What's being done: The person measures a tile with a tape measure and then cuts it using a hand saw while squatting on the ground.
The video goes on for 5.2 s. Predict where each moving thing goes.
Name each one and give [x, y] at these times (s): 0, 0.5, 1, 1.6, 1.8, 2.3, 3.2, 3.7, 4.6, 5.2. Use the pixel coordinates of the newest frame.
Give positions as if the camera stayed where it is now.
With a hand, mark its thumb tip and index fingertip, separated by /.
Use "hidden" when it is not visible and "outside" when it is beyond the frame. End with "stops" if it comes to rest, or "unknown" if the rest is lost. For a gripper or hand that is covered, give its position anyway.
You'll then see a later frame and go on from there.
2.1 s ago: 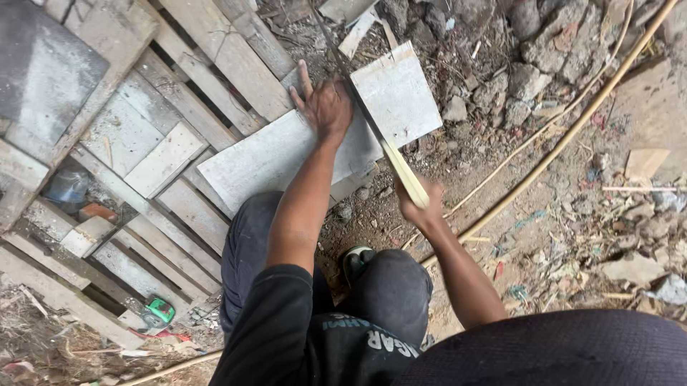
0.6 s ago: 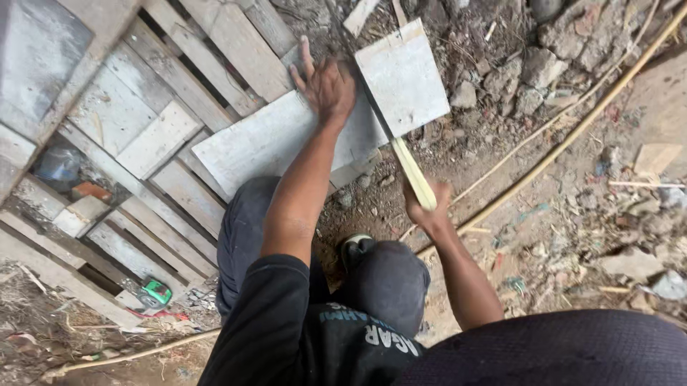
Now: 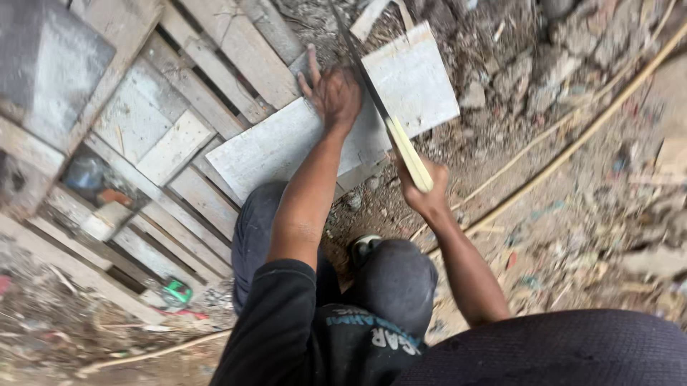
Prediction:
hand saw with cream handle: [381, 108] [385, 114] [398, 130] [434, 210] [392, 126] [389, 120] [393, 134] [391, 130] [392, 128] [425, 185]
left hand: [347, 70]/[347, 62] [343, 67]/[345, 67] [345, 69]/[344, 76] [346, 64]/[341, 67] [346, 59]/[343, 62] [348, 64]/[343, 62] [343, 62]/[340, 69] [346, 59]/[340, 64] [345, 65]/[343, 73] [340, 60]/[337, 66]
right hand: [410, 176]/[407, 179] [418, 191]/[419, 197] [428, 197]/[429, 201] [457, 269]/[456, 266] [424, 202]/[427, 212] [420, 194]/[420, 201] [428, 208]/[429, 218] [425, 202]/[426, 211] [426, 205]/[424, 211] [449, 243]/[447, 241]

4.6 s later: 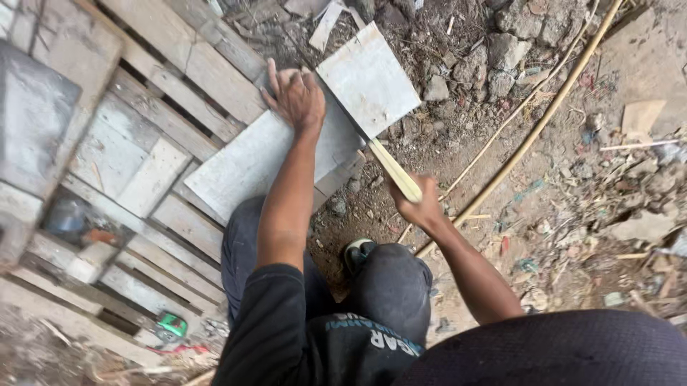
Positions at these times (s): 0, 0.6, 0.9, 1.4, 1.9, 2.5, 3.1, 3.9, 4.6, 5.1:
hand saw with cream handle: [357, 127] [398, 176] [368, 146] [369, 143] [368, 144] [403, 190] [403, 189] [471, 228] [277, 213] [240, 223]
long white tile: [270, 155] [270, 154] [272, 157] [270, 159] [268, 159] [267, 158] [265, 153] [269, 195] [249, 239] [249, 239]
left hand: [305, 74]/[305, 82] [299, 69]/[299, 76] [307, 77]/[307, 85] [308, 77]/[307, 87] [303, 73]/[302, 80] [302, 71]/[300, 75] [301, 72]/[292, 73] [279, 118]/[272, 125] [180, 300]/[165, 285] [192, 330]/[162, 325]
right hand: [401, 196]/[401, 202] [429, 229]/[427, 228] [412, 212]/[407, 209] [414, 210]/[416, 218] [412, 204]/[410, 207] [439, 245]/[436, 242] [435, 242]/[434, 247] [471, 285]/[467, 276] [341, 239]/[344, 221] [309, 272]/[306, 263]

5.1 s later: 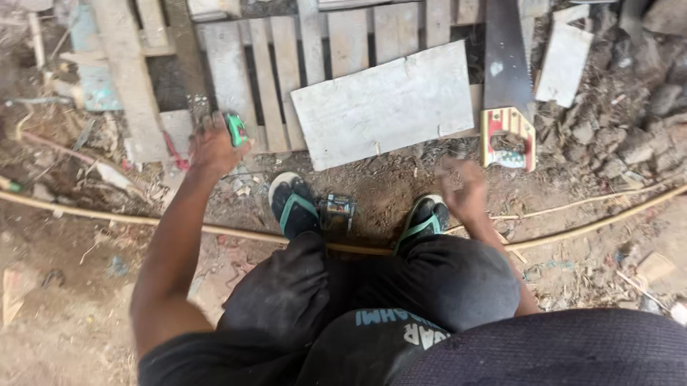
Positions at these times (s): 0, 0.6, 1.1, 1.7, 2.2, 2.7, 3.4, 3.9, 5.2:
hand saw with cream handle: [507, 80] [507, 80] [507, 80] [507, 80] [507, 80] [507, 80] [507, 80] [507, 80] [514, 104]
long white tile: [383, 106] [383, 106] [383, 106] [383, 106] [383, 106] [383, 106] [383, 106] [383, 106] [424, 85]
green tape measure: [233, 130] [343, 210] [231, 155] [233, 147] [235, 147] [233, 146] [236, 144] [283, 148] [225, 122]
left hand: [252, 143]/[222, 114] [349, 236]/[348, 188] [257, 153]/[258, 141] [251, 134]/[246, 133] [247, 130]/[247, 132] [243, 127]/[246, 129] [245, 127]/[244, 128] [290, 170]/[293, 130] [386, 33]/[385, 49]
right hand: [441, 169]/[442, 161] [376, 198]/[380, 197] [472, 59]/[473, 72] [455, 52]/[457, 61] [455, 52]/[456, 58] [455, 51]/[454, 56] [460, 51]/[460, 57] [407, 116]/[406, 109] [475, 147]/[468, 150]

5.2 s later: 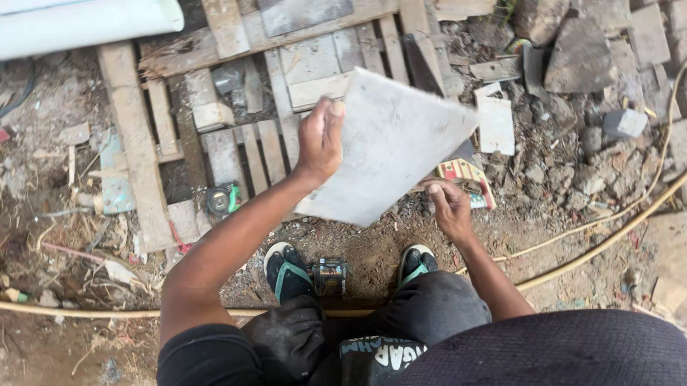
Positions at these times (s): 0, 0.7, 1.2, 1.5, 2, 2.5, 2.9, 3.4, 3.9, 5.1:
hand saw with cream handle: [453, 150] [496, 131] [624, 169] [592, 192] [568, 174] [560, 157] [565, 155] [568, 154] [571, 153] [578, 84]
long white tile: [381, 148] [368, 143] [415, 157] [420, 160] [414, 161] [411, 164] [416, 164] [415, 162] [415, 160] [421, 158]
left hand: [334, 110]/[338, 122] [407, 85]/[392, 92] [471, 112]/[463, 113] [483, 119]/[470, 119] [490, 123]/[473, 130] [479, 127]/[473, 127] [491, 121]/[477, 129] [489, 123]/[477, 128] [488, 123]/[472, 131] [498, 118]/[489, 127]
right hand: [430, 187]/[428, 191] [475, 190]/[478, 190] [570, 255]/[562, 255] [554, 273]/[543, 275] [532, 250]/[530, 259] [530, 236]/[537, 250] [540, 233]/[542, 249] [541, 231]/[543, 247] [547, 229]/[543, 245] [539, 170]/[535, 185]

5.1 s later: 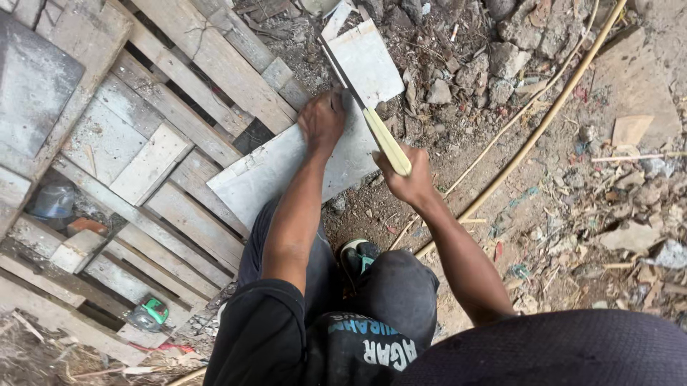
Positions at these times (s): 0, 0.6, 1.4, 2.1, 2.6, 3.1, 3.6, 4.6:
hand saw with cream handle: [356, 99] [396, 171] [374, 128] [393, 168] [382, 138] [362, 120] [345, 97] [365, 128]
left hand: [336, 91]/[336, 99] [323, 88]/[319, 88] [331, 90]/[324, 90] [328, 100]/[326, 107] [328, 95]/[328, 101] [328, 99]/[328, 106] stops
right hand: [389, 173]/[395, 186] [431, 234]/[429, 230] [405, 195]/[402, 192] [417, 216]/[418, 214] [409, 187]/[410, 195] [395, 181]/[403, 194] [382, 163]/[386, 171] [398, 189]/[399, 192]

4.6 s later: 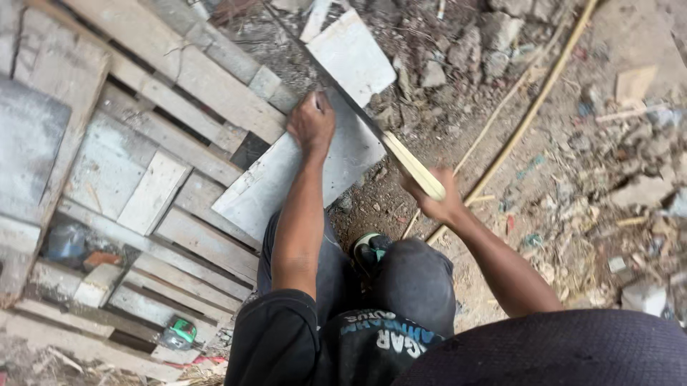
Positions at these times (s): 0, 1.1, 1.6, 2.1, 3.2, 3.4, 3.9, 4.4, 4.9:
hand saw with cream handle: [368, 121] [417, 186] [352, 104] [362, 113] [419, 187] [389, 142] [375, 127] [392, 150] [405, 162]
left hand: [323, 94]/[323, 101] [321, 93]/[318, 101] [317, 93]/[318, 98] [319, 87]/[318, 93] [312, 86]/[308, 94] [314, 84]/[311, 92] [317, 90]/[313, 92] [320, 91]/[316, 97] [318, 88]/[313, 91]
right hand: [406, 183]/[408, 185] [431, 219]/[437, 216] [388, 163]/[394, 159] [408, 176]/[410, 181] [452, 220]/[454, 221] [434, 202]/[437, 206] [423, 197]/[423, 197] [439, 216]/[438, 214] [446, 222]/[447, 222]

